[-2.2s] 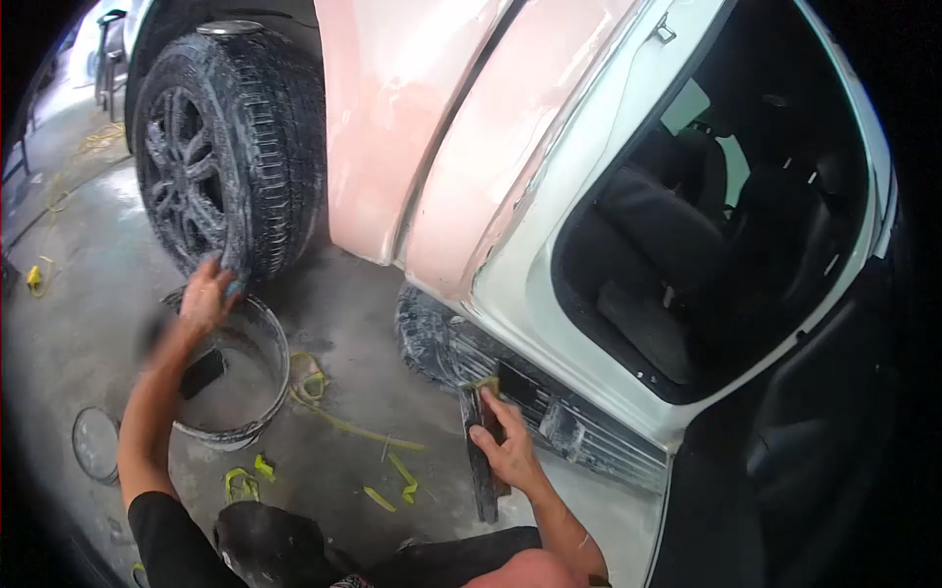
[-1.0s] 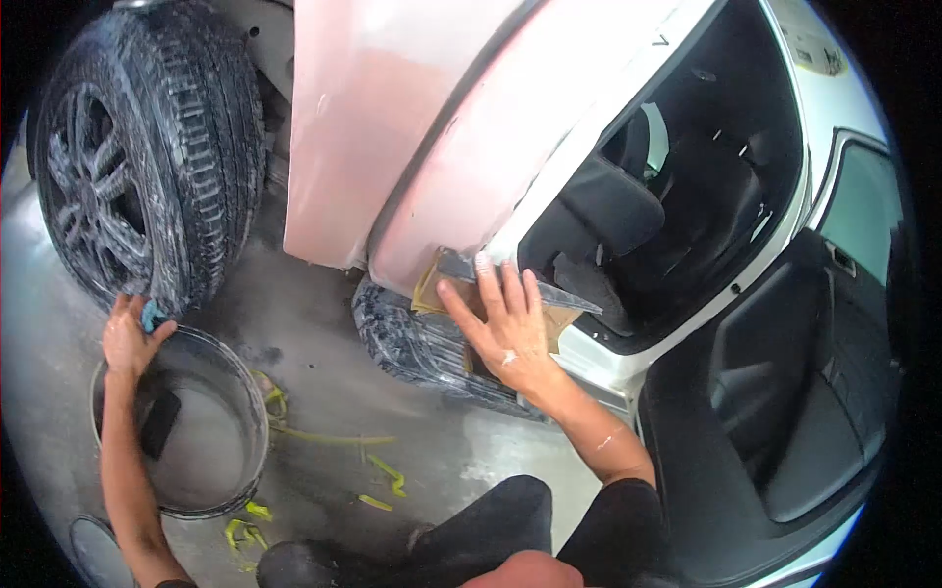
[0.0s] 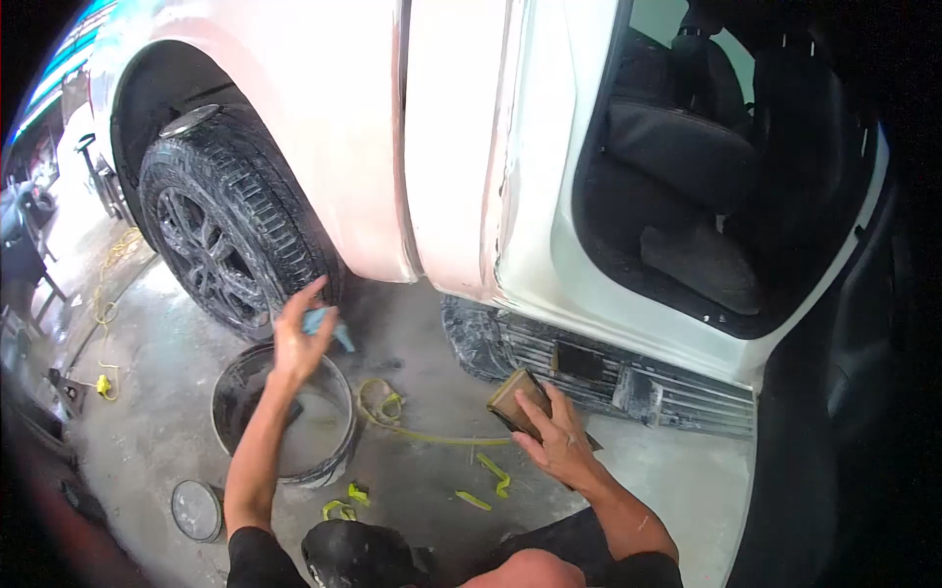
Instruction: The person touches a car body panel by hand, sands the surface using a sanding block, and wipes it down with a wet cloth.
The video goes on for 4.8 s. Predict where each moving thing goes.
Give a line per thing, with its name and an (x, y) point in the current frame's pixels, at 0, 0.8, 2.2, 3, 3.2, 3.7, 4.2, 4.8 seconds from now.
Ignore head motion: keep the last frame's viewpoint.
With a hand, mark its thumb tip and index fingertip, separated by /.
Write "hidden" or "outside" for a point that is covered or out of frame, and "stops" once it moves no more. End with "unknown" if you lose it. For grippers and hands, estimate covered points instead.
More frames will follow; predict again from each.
sanding block wrapped in brown sandpaper: (533, 412) (517, 432) (512, 416) (492, 154) (484, 170) (434, 164) (445, 169) (411, 167)
small blue cloth: (324, 323) (432, 298) (383, 274) (453, 298) stops
left hand: (331, 313)/(321, 280) (435, 288)/(410, 204) (393, 266)/(361, 213) (476, 283)/(414, 259) stops
right hand: (515, 438)/(519, 394) (501, 459)/(494, 420) (509, 447)/(497, 408) (530, 191)/(450, 162) (518, 206)/(444, 177) (467, 193)/(399, 175) (476, 200)/(411, 178) (443, 195)/(376, 175)

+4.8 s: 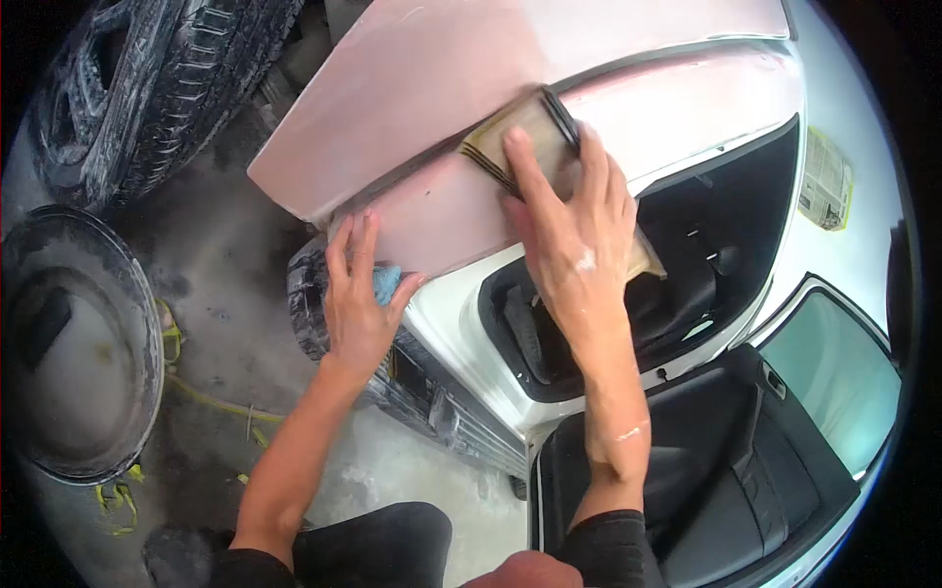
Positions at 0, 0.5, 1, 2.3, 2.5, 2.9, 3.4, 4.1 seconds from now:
sanding block wrapped in brown sandpaper: (548, 166) (563, 206) (557, 180) (575, 221) (575, 175) (586, 178) (575, 214) (575, 222)
right hand: (527, 207)/(514, 134) (541, 238)/(532, 172) (529, 223)/(524, 154) (553, 248)/(547, 190) (547, 214)/(547, 147) (554, 208)/(564, 145) (545, 247)/(548, 188) (548, 245)/(545, 183)

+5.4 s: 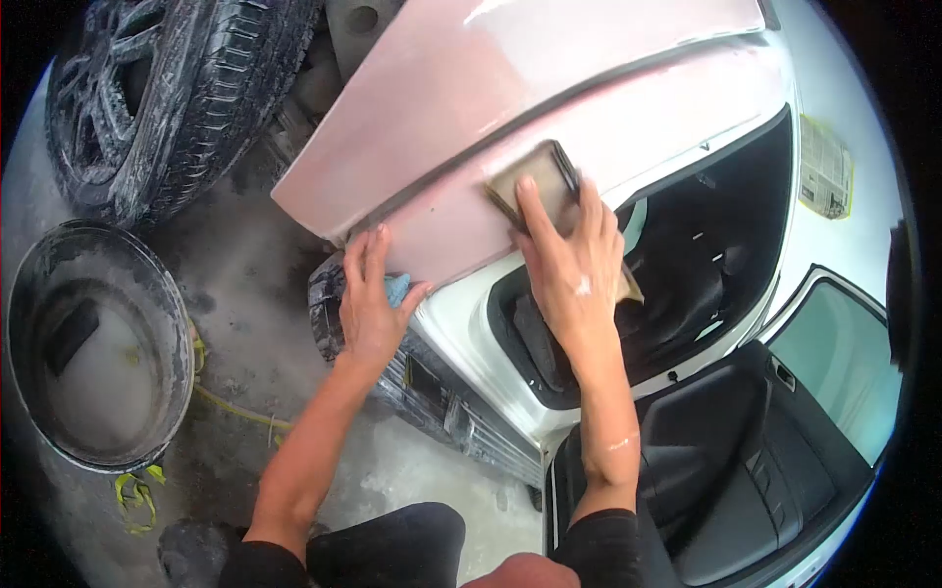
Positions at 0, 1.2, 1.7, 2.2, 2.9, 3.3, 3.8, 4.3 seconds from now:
sanding block wrapped in brown sandpaper: (551, 207) (562, 189) (590, 255) (562, 221) (563, 190) (572, 174) (562, 224) (574, 216)
right hand: (531, 237)/(525, 178) (536, 221)/(530, 165) (570, 285)/(570, 239) (546, 245)/(534, 192) (543, 200)/(532, 139) (541, 193)/(546, 133) (531, 256)/(535, 201) (538, 239)/(553, 187)

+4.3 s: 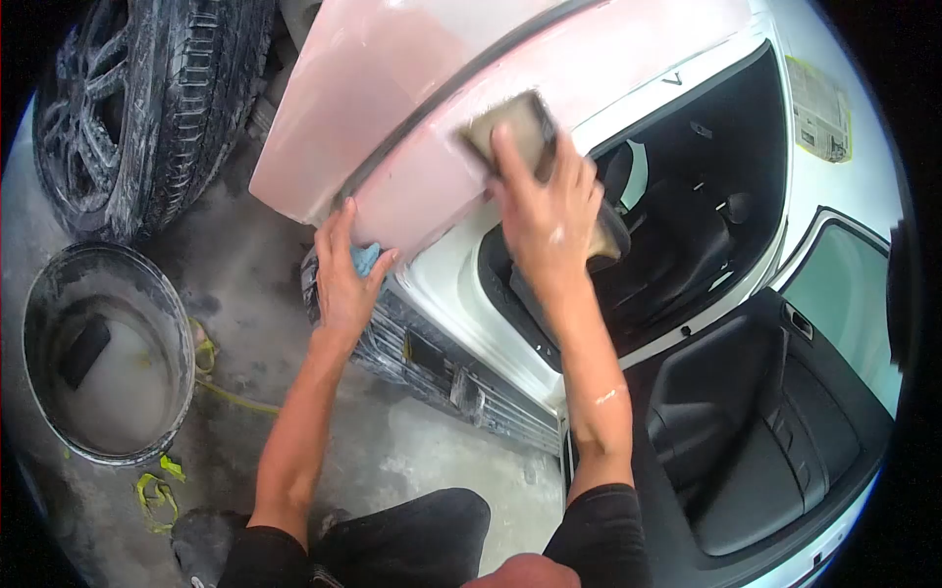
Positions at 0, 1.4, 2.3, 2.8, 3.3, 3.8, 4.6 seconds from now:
sanding block wrapped in brown sandpaper: (528, 159) (367, 400) (395, 389) (385, 389) (395, 382) (394, 389) (551, 133)
small blue cloth: (365, 259) (276, 319) (157, 377) (153, 376) (150, 374) (183, 319) (359, 262)
left hand: (392, 255)/(346, 201) (269, 326)/(293, 300) (173, 372)/(155, 366) (172, 372)/(149, 363) (169, 370)/(147, 361) (201, 307)/(184, 299) (386, 257)/(329, 214)
right hand: (498, 189)/(497, 132) (361, 415)/(355, 375) (387, 420)/(396, 371) (381, 414)/(378, 370) (390, 409)/(391, 366) (386, 413)/(384, 369) (521, 156)/(522, 94)

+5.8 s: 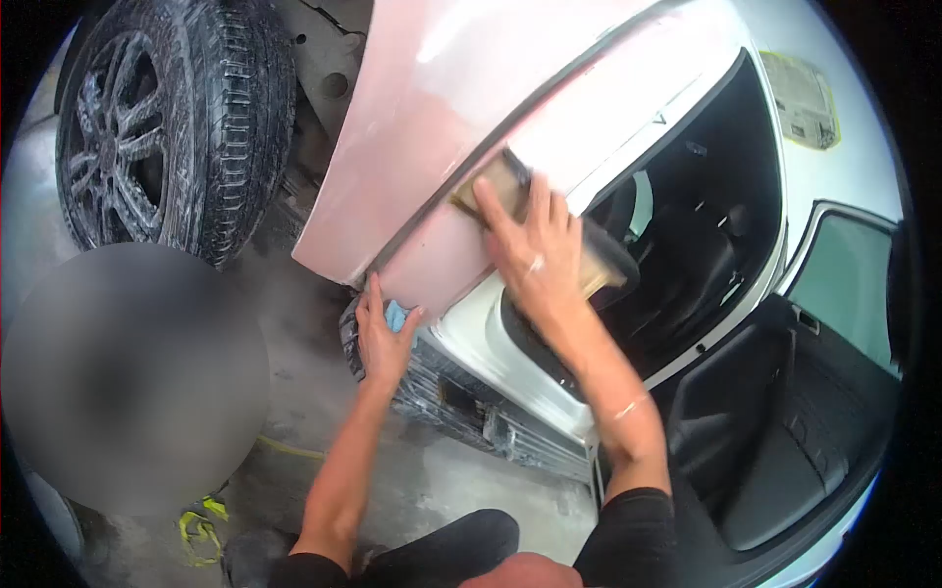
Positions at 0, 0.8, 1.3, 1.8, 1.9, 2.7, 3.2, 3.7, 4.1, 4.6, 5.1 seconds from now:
sanding block wrapped in brown sandpaper: (527, 218) (542, 197) (586, 160) (549, 193) (543, 202) (568, 158) (526, 217) (528, 203) (515, 221) (528, 203) (544, 186)
right hand: (514, 219)/(490, 175) (523, 203)/(512, 154) (566, 162)/(553, 116) (529, 193)/(510, 146) (523, 202)/(499, 158) (550, 161)/(535, 113) (506, 216)/(490, 170) (511, 212)/(501, 159) (501, 228)/(477, 182) (517, 216)/(495, 168) (523, 195)/(505, 149)

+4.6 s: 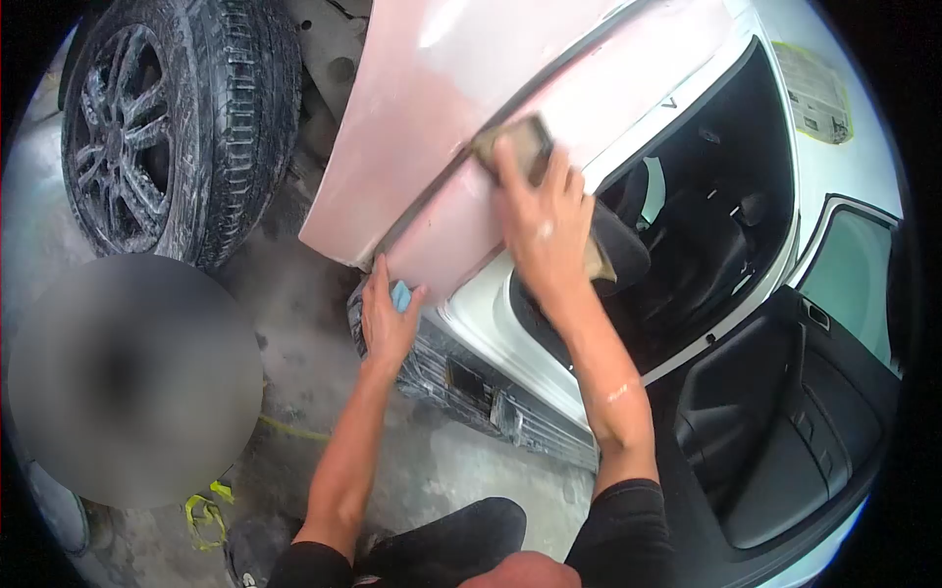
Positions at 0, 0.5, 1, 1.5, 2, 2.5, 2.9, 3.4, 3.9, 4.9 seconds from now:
sanding block wrapped in brown sandpaper: (534, 182) (550, 165) (548, 174) (545, 213) (511, 190) (514, 200) (530, 167) (523, 200) (534, 220) (512, 208)
right hand: (523, 195)/(500, 147) (529, 174)/(510, 127) (533, 181)/(515, 132) (532, 234)/(504, 197) (493, 216)/(465, 169) (499, 217)/(478, 165) (511, 186)/(496, 130) (512, 225)/(483, 181) (518, 244)/(489, 199) (500, 220)/(466, 173)

